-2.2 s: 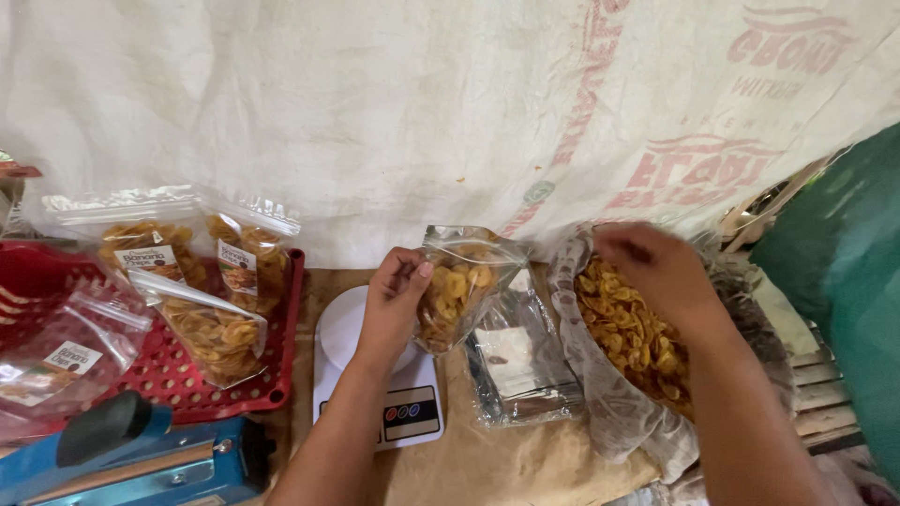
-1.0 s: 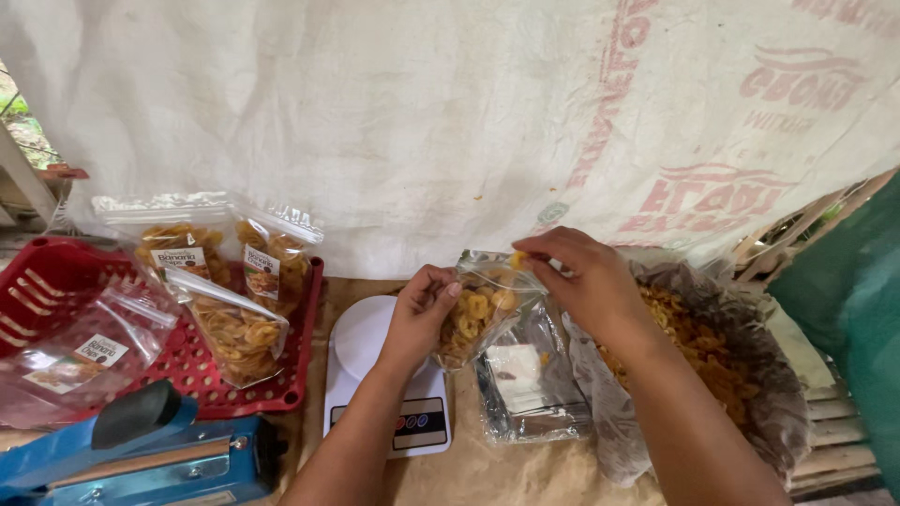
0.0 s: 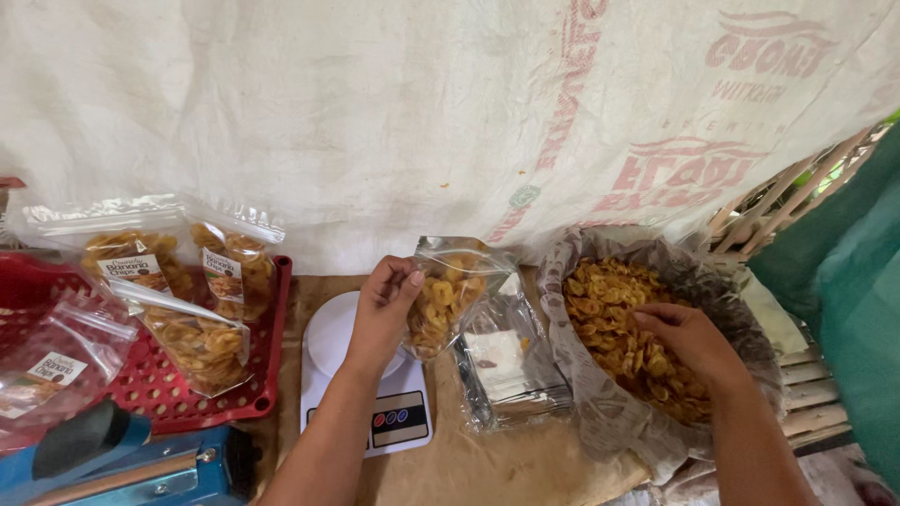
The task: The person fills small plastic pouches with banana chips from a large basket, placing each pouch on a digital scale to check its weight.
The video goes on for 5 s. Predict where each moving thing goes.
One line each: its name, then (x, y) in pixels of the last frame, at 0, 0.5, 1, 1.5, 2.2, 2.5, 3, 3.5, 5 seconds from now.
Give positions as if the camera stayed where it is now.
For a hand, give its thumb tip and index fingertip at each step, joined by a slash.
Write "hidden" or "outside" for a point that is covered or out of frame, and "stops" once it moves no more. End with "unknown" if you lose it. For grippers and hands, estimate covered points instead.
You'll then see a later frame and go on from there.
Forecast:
right hand: (637, 316)/(637, 313) (634, 322)/(635, 314) (636, 299)/(637, 298) (646, 297)/(636, 287) (637, 310)/(633, 287) (635, 306)/(636, 288) (662, 288)/(654, 281) (669, 302)/(664, 298) (497, 255)/(481, 246)

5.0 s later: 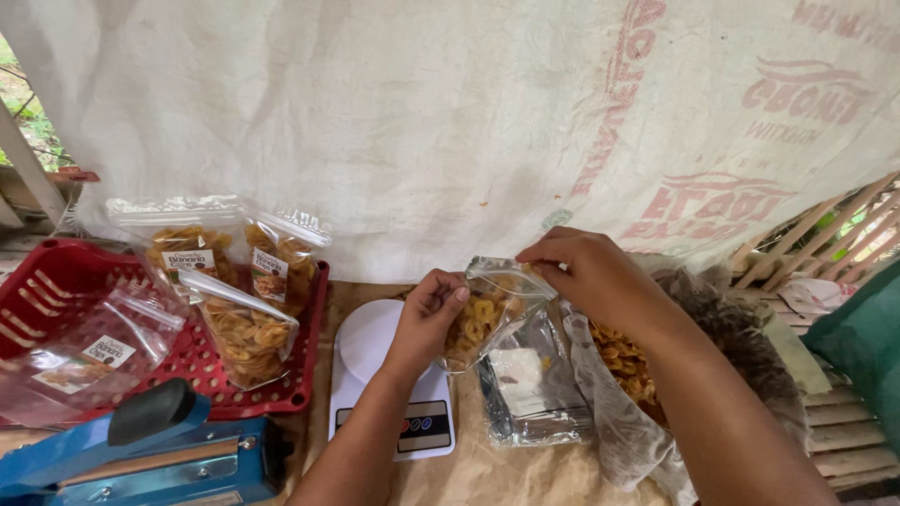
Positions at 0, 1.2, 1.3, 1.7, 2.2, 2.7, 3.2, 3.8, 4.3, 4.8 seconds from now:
clear zip pouch of banana chips: (485, 312) (469, 293) (469, 296) (480, 307) (490, 319) (486, 314) (467, 296) (467, 299) (472, 299) (485, 310)
banana chip: hidden hidden hidden (646, 332) (578, 276) hidden hidden hidden hidden hidden
left hand: (466, 290)/(465, 292) (436, 273)/(433, 279) (438, 275)/(435, 281) (454, 286)/(451, 289) (473, 298)/(470, 301) (466, 292)/(465, 293) (434, 274)/(431, 280) (437, 277)/(433, 282) (438, 279)/(437, 283) (458, 288)/(456, 292)
right hand: (536, 268)/(521, 259) (615, 366)/(600, 345) (622, 369)/(611, 352) (649, 334)/(643, 328) (591, 278)/(585, 268) (541, 263)/(532, 252) (638, 374)/(670, 344) (661, 318)/(658, 308) (637, 352)/(640, 336) (659, 320)/(649, 311)

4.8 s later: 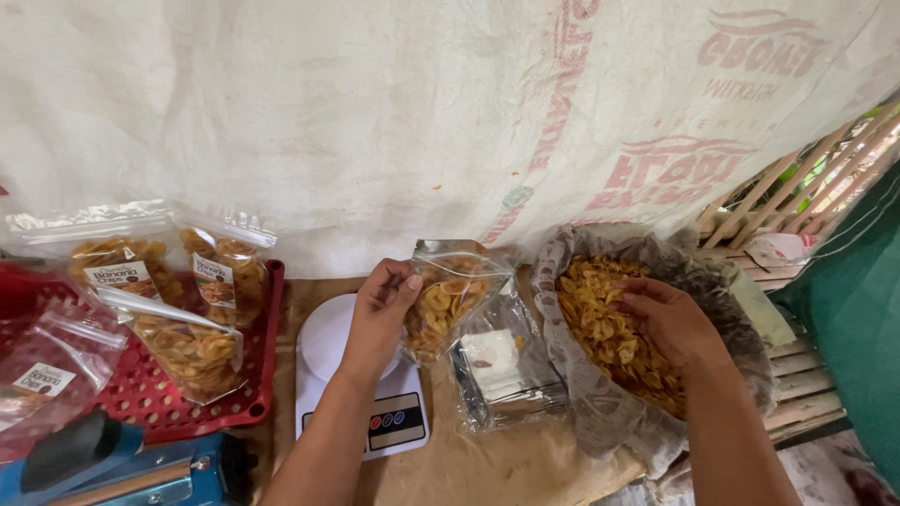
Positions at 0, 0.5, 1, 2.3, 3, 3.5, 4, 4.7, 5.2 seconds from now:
banana chip: hidden hidden (625, 301) (635, 303) (473, 254) hidden hidden hidden hidden
right hand: (628, 294)/(618, 285) (633, 306)/(626, 288) (638, 309)/(631, 286) (652, 299)/(641, 288) (478, 249)/(475, 241) (465, 228)/(441, 212) (560, 243)/(547, 228) (648, 299)/(633, 295) (650, 305)/(635, 296)

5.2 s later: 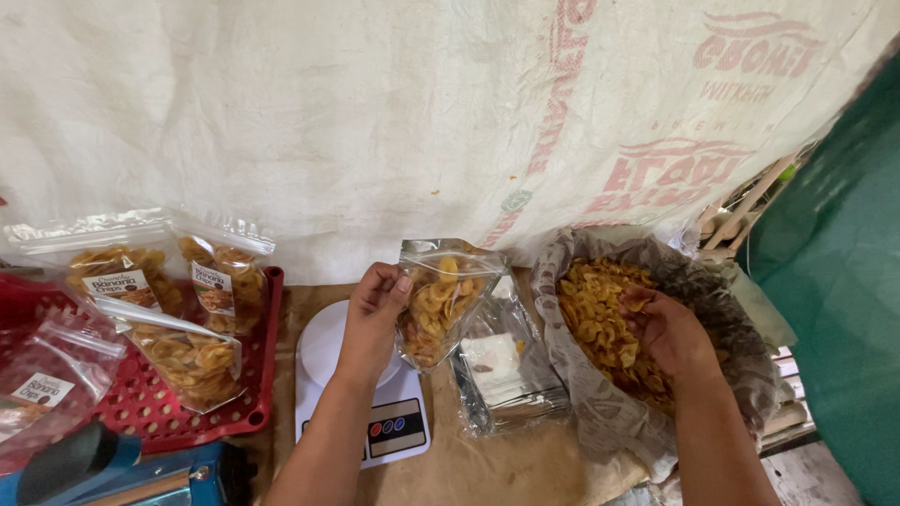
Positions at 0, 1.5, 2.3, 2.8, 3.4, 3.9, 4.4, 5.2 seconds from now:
banana chip: hidden hidden (586, 328) (578, 281) hidden hidden hidden hidden
right hand: (648, 304)/(633, 295) (473, 244)/(458, 224) (587, 330)/(592, 321) (591, 286)/(595, 278) (504, 258)/(501, 250) (602, 328)/(593, 302) (597, 313)/(596, 304) (588, 307)/(593, 302)

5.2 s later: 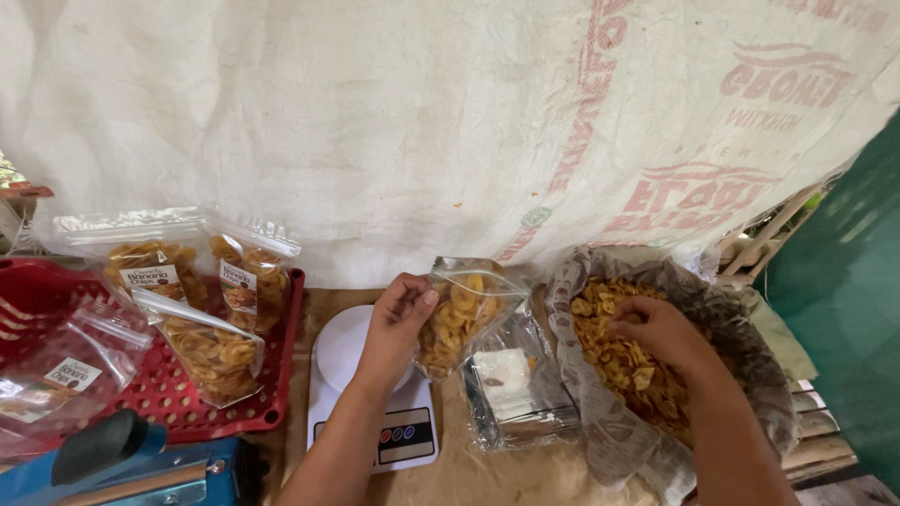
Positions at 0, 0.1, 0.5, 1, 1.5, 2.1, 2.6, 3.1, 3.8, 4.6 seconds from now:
pinch of banana chips: (612, 329) (607, 305) (519, 267) (509, 253) hidden hidden hidden hidden hidden hidden
banana chip: hidden hidden hidden hidden hidden (611, 338) (545, 267) hidden hidden hidden
left hand: (434, 295)/(431, 298) (439, 298)/(436, 301) (442, 303)/(439, 306) (440, 299)/(437, 304) (427, 293)/(425, 297) (418, 290)/(414, 294) (434, 295)/(431, 299) (421, 288)/(418, 291) (417, 289)/(414, 294) (436, 298)/(433, 300)
right hand: (609, 328)/(615, 324) (611, 308)/(618, 302) (527, 271)/(529, 262) (508, 258)/(489, 239) (564, 255)/(555, 242) (611, 334)/(614, 325) (558, 268)/(554, 256) (567, 245)/(559, 235) (631, 317)/(623, 305) (624, 293)/(619, 292)

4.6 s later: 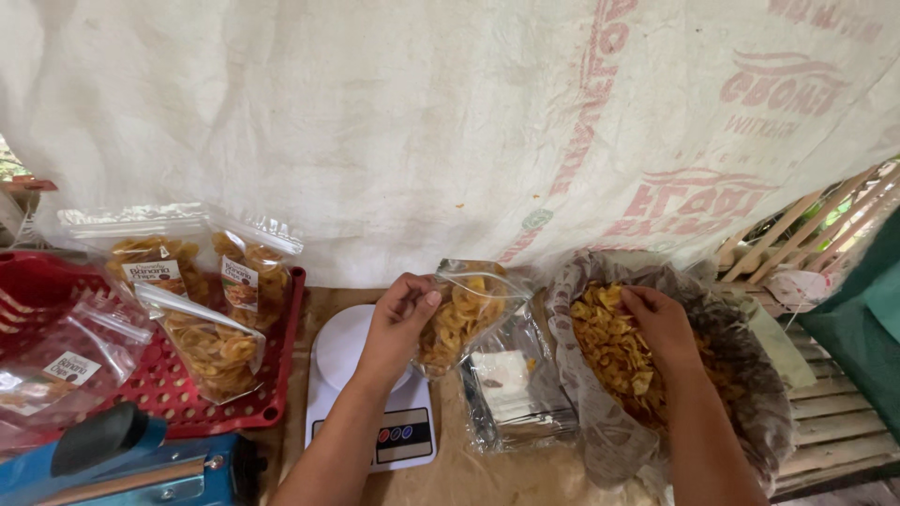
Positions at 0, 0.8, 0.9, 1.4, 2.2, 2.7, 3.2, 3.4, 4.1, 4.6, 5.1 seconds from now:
banana chip: hidden hidden (598, 295) (508, 274) hidden hidden hidden hidden hidden hidden hidden
pinch of banana chips: hidden hidden hidden hidden hidden (617, 304) (635, 297) (642, 301) (636, 307) (642, 311) (595, 274)
right hand: (625, 291)/(621, 290) (594, 304)/(595, 294) (598, 297)/(600, 288) (523, 274)/(510, 252) (621, 315)/(616, 300) (619, 308)/(625, 301) (651, 294)/(647, 290) (653, 301)/(648, 295) (648, 299)/(644, 295) (655, 302)/(648, 300) (601, 272)/(601, 261)

